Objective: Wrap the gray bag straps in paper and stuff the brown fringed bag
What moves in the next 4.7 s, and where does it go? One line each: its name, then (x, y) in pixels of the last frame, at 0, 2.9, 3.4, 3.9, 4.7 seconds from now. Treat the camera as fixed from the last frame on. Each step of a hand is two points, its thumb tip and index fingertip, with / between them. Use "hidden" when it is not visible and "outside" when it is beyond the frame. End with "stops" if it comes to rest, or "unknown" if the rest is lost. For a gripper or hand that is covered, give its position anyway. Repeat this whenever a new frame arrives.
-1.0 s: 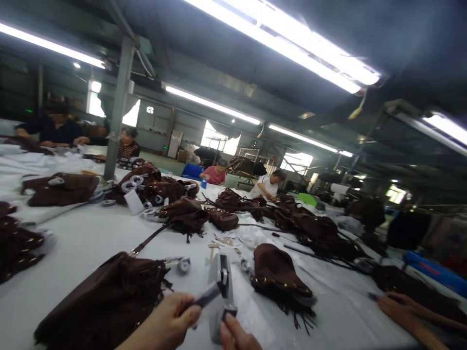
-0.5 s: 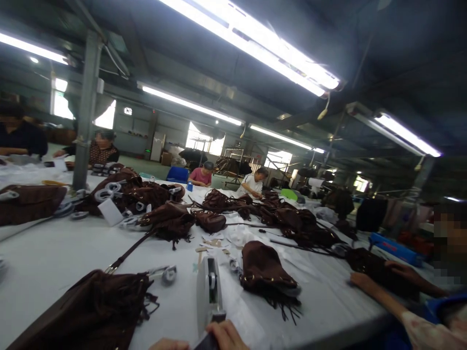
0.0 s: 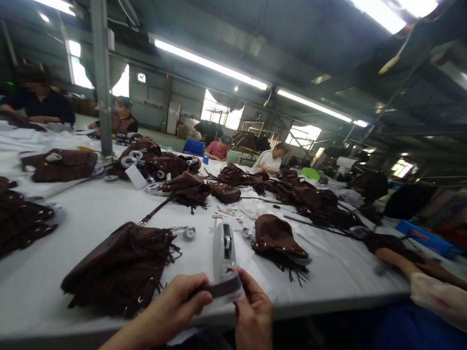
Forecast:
gray paper-wrapped bag strap: (223, 290) (216, 304) (228, 281) (211, 322) (220, 280)
left hand: (214, 292)/(205, 305) (224, 299)/(205, 314) unknown
right hand: (231, 283)/(233, 269) (230, 274)/(214, 271) (242, 253)/(225, 255) (222, 258)/(208, 267) (230, 243)/(219, 258)

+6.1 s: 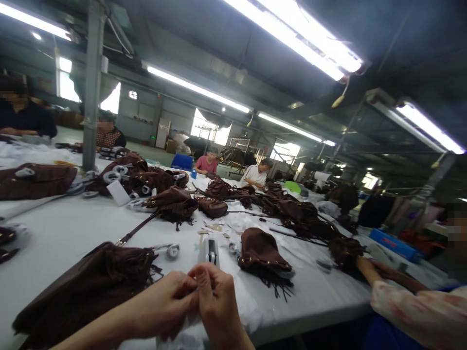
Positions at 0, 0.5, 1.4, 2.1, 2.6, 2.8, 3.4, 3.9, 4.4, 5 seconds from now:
gray paper-wrapped bag strap: (196, 326) (193, 294) (185, 299) (189, 304) (186, 303) (180, 306) (186, 302) (190, 304) (191, 277) (171, 273)
left hand: (209, 293)/(193, 316) (195, 287)/(184, 311) (196, 282)/(174, 312) (195, 299)/(179, 323) (175, 295)/(181, 325) (182, 296)/(171, 324) (178, 300)/(181, 320) (175, 305)/(185, 333) (188, 270)/(183, 293) (165, 252)/(163, 288)
right hand: (197, 265)/(190, 283) (209, 247)/(198, 258) (191, 255)/(186, 269) (189, 261)/(179, 277) (206, 252)/(198, 263) (188, 257)/(179, 269) (201, 254)/(192, 263) (204, 255)/(198, 264) (202, 230)/(196, 247) (179, 281)/(178, 254)

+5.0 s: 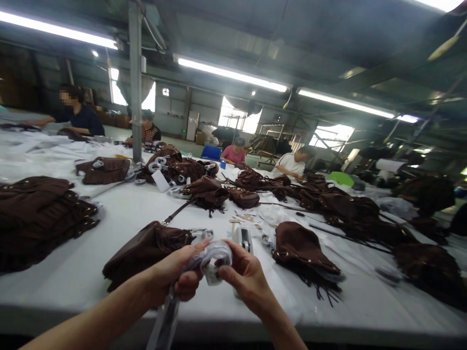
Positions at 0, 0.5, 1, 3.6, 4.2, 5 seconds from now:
gray paper-wrapped bag strap: (214, 260) (222, 282) (219, 280) (214, 294) (211, 291) (203, 329)
right hand: (222, 268)/(219, 242) (227, 319)/(221, 268) (240, 270)/(227, 259) (238, 308)/(224, 266) (214, 295)/(222, 263) (210, 282)/(199, 289)

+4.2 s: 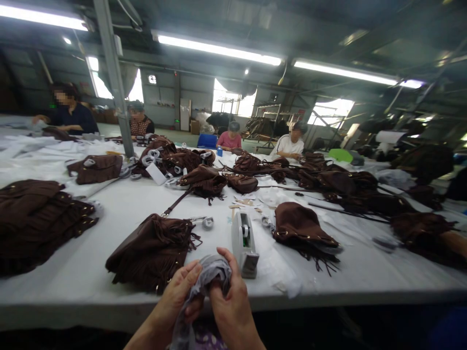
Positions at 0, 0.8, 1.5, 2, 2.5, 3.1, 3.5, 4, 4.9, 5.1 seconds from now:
gray paper-wrapped bag strap: (210, 275) (204, 310) (248, 230) (239, 208) (246, 225) (228, 234) (228, 242) (212, 248) (225, 241) (219, 240)
left hand: (203, 262)/(209, 269) (216, 294)/(213, 308) (240, 232)/(253, 230) (248, 215)/(245, 213) (235, 232)/(243, 227) (232, 239)/(227, 229) (228, 264)/(233, 239) (224, 263)/(225, 250) (210, 227)/(222, 226) (218, 246)/(222, 234)
right hand: (214, 279)/(220, 248) (208, 267)/(199, 274) (269, 195)/(257, 202) (236, 181)/(232, 189) (258, 189)/(250, 189) (246, 202)/(239, 198) (237, 205)/(224, 220) (219, 232)/(212, 230) (223, 230)/(232, 218) (228, 224)/(235, 219)

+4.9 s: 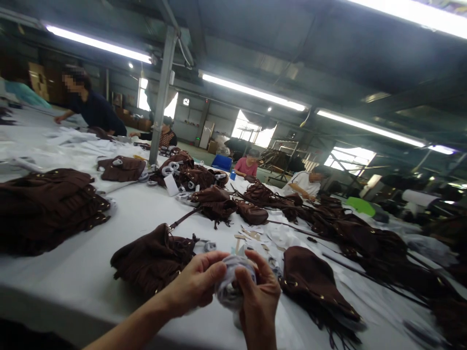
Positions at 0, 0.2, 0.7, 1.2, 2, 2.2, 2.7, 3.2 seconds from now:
gray paper-wrapped bag strap: (235, 280) (229, 277) (228, 284) (227, 281) (226, 309) (226, 318) (183, 289) (171, 285)
left hand: (224, 261)/(233, 262) (229, 285)/(231, 270) (230, 287)/(222, 284) (224, 292)/(225, 271) (192, 307)/(205, 286) (172, 318)/(185, 308) (157, 270)/(169, 278) (164, 276)/(167, 289)
right hand: (236, 268)/(244, 255) (242, 262)/(247, 257) (234, 286)/(239, 293) (230, 274)/(230, 274) (224, 305)/(225, 292) (226, 316)/(227, 305) (185, 284)/(187, 276) (165, 281)/(169, 273)

